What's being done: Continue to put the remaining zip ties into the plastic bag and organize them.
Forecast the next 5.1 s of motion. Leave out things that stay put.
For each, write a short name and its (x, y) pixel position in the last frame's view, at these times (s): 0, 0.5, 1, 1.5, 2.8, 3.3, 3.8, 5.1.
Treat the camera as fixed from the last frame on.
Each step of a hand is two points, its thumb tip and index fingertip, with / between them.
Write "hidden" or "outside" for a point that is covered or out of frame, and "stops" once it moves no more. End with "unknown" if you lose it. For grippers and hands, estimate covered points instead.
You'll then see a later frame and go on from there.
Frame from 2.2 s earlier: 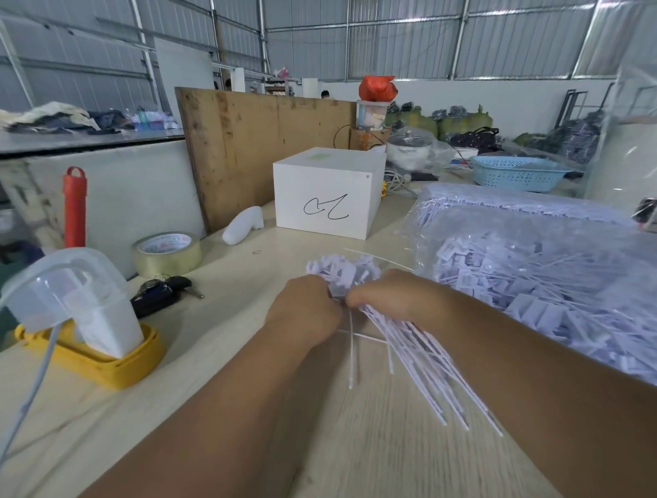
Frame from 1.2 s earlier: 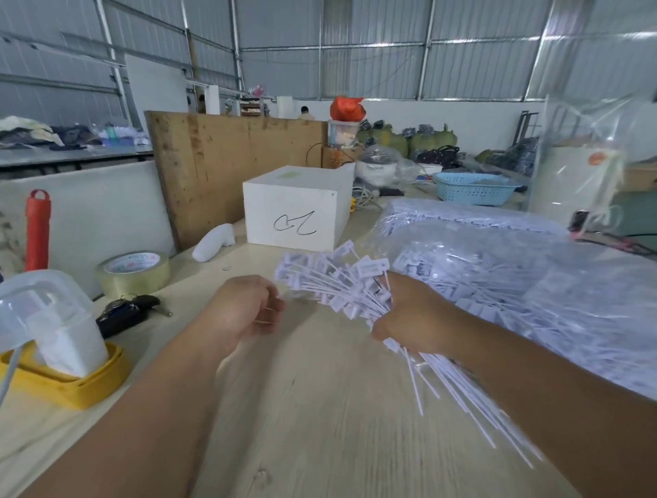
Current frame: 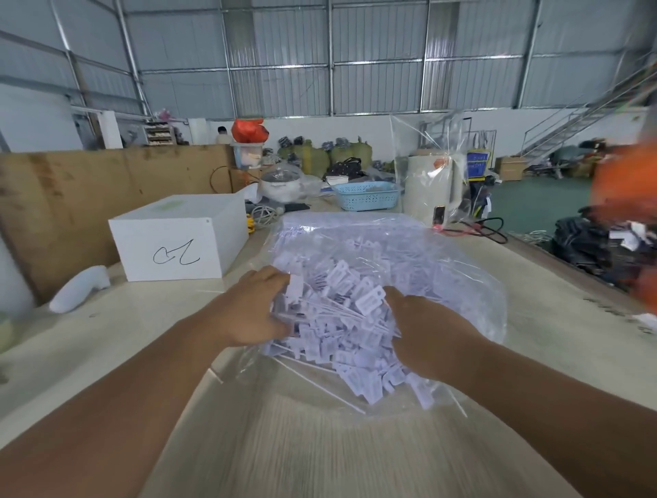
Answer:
large bundle of white zip ties: (347, 303) (346, 300) (365, 302) (361, 301) hidden hidden hidden hidden
clear plastic bag of loose zip ties: (385, 298) (385, 298) (385, 298) (385, 300) (370, 313) (373, 322) (380, 309) (370, 302)
left hand: (292, 327)/(292, 294) (298, 299)/(302, 272) (338, 305)/(345, 249) (315, 264)/(316, 243) (359, 268)/(357, 229) (355, 322)/(350, 327) (353, 326)/(353, 325) (341, 402)/(336, 392)
right hand: (402, 330)/(378, 287) (408, 327)/(381, 283) (362, 348)/(375, 292) (388, 324)/(376, 288) (371, 256)/(409, 255) unknown

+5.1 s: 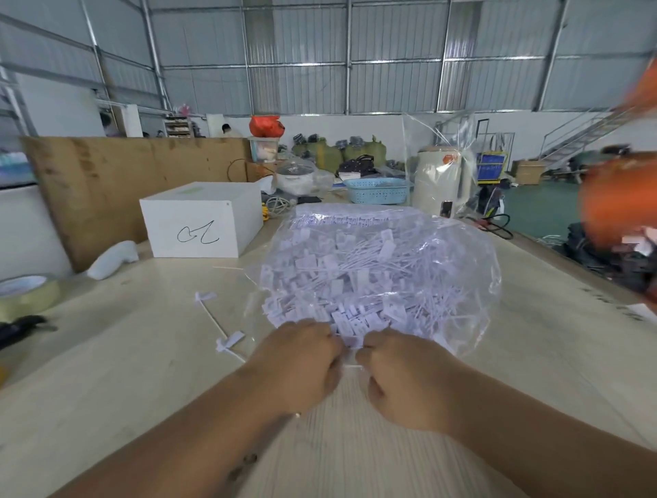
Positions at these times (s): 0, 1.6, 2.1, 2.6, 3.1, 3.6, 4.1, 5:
clear plastic bag of loose zip ties: (375, 282) (384, 283) (419, 301) (441, 302) (441, 291) (439, 295) (442, 294) (380, 275)
white tag zip tie: (214, 320) (214, 320) (214, 320) (214, 320) (214, 320) (214, 320) (214, 320) (200, 296)
white tag zip tie: (242, 359) (242, 359) (242, 359) (242, 359) (242, 359) (242, 359) (242, 359) (269, 346)
left hand: (343, 355)/(339, 350) (352, 362)/(348, 353) (324, 332)/(320, 317) (322, 337)/(332, 321) (255, 302)/(260, 308) (292, 296)/(280, 293) (314, 315)/(300, 324) (232, 314)/(251, 315)
right hand: (362, 371)/(357, 357) (397, 371)/(385, 367) unknown

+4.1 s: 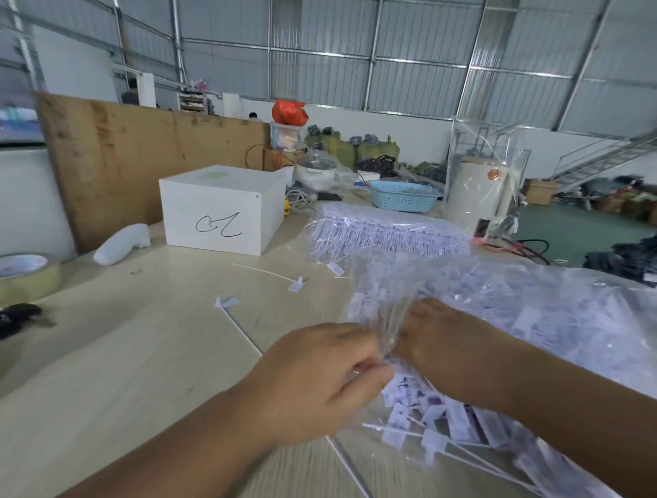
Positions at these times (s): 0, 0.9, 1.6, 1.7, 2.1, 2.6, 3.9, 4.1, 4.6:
clear plastic bag of loose zip ties: (513, 339) (457, 322) stops
white tag zip tie: (242, 332) (227, 306) (235, 282) (243, 275) (256, 267) (255, 268) hidden hidden hidden
white tag zip tie: (344, 460) (297, 369) (295, 335) (303, 327) (310, 325) (309, 328) (279, 341) (276, 344) (271, 347)
white tag zip tie: (337, 270) (337, 270) hidden hidden hidden hidden (310, 267) hidden hidden
left hand: (394, 368)/(365, 371) (261, 330)/(281, 331) (281, 291)/(264, 298) (297, 286)/(269, 286) (300, 283)/(286, 270) (301, 288)/(294, 278) (291, 283)/(286, 273) (294, 279)/(296, 265) (306, 299)/(298, 288)
right hand: (407, 353)/(376, 344) (329, 302)/(331, 300) (300, 283)/(301, 276) (308, 279)/(320, 262) (306, 267)/(321, 263) (305, 274)/(309, 276) (312, 266)/(329, 266) (306, 280)/(310, 278) (313, 273)/(339, 268)

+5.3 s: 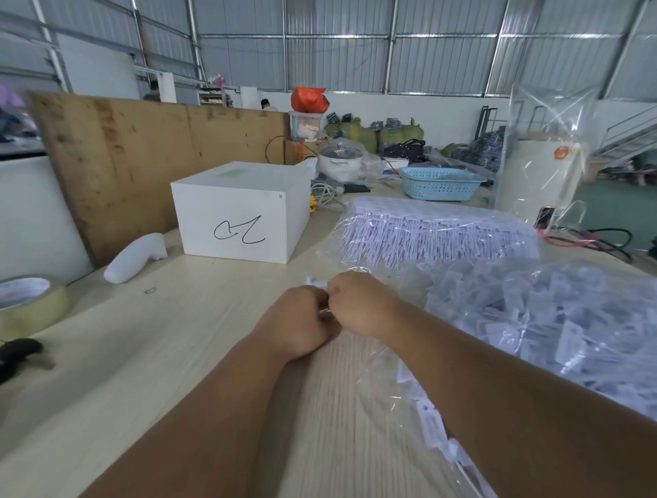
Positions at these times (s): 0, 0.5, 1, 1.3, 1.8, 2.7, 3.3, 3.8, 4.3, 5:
clear plastic bag of loose zip ties: (534, 339) (534, 339) (534, 339) (534, 339) (534, 339) (534, 339) (534, 339) (586, 365) (562, 367) (545, 360)
small bunch of white zip ties: (322, 293) (307, 357) (279, 384) (280, 412) (264, 447) (259, 416) (377, 308) (538, 433) (464, 386) hidden
left hand: (326, 316)/(325, 322) (304, 369)/(323, 362) (283, 439)/(255, 392) (296, 477)/(297, 405) (257, 387)/(263, 384) (258, 436)/(284, 382) (422, 461)/(372, 346) (458, 377)/(456, 380) (438, 388)/(440, 350) (483, 438)/(493, 411)
right hand: (339, 301)/(331, 308) (339, 380)/(322, 346) (326, 381)/(305, 375) (301, 383)/(286, 385) (298, 415)/(289, 408) (291, 406)/(290, 391) (413, 332)/(394, 312) (578, 446)/(642, 486) (514, 407)/(500, 357) (507, 355)/(485, 311)

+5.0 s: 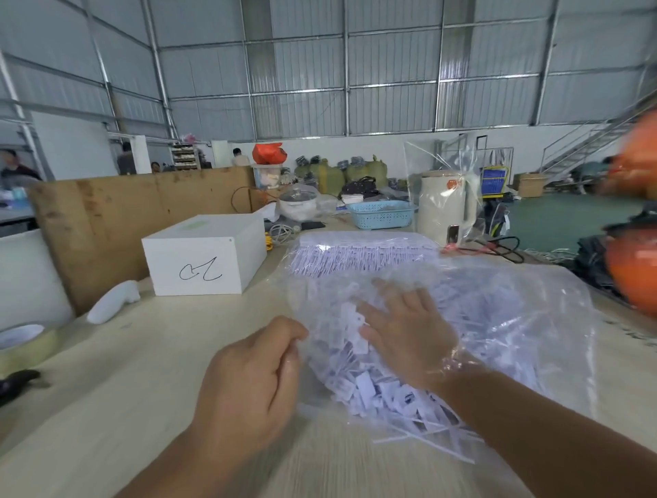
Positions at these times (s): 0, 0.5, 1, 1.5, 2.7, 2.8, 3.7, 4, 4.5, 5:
clear plastic bag of loose zip ties: (447, 344) (432, 343) (411, 351) (402, 336) (399, 333) (397, 334) (405, 347) (406, 347) (404, 351) (391, 340)
left hand: (287, 346)/(301, 337) (335, 387)/(343, 339) (354, 431)/(331, 373) (476, 426)/(466, 353) (492, 378)/(478, 339) (494, 374)/(483, 333) (508, 432)/(487, 433) (402, 384)/(394, 367) (333, 392)/(323, 394) (422, 347)/(413, 347)
right hand: (364, 326)/(359, 303) (379, 364)/(365, 327) (482, 379)/(486, 329) (478, 368)/(485, 368) (508, 397)/(510, 360) (506, 376)/(524, 384) (546, 362)/(545, 380) (567, 357)/(558, 364) (519, 385)/(524, 399) (535, 395)/(520, 395)

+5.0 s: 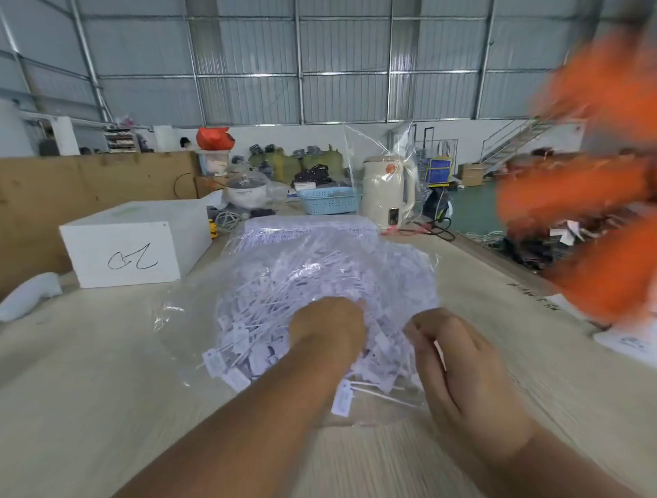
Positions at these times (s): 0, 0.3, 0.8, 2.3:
clear plastic bag of loose zip ties: (318, 308) (331, 314) (340, 320) (334, 316)
left hand: (348, 313)/(343, 315) (330, 321)/(310, 325) (255, 313)/(260, 310) (243, 331)/(243, 338)
right hand: (423, 336)/(415, 339) (393, 373)/(407, 385) (382, 431)/(389, 412) (336, 400)/(328, 388)

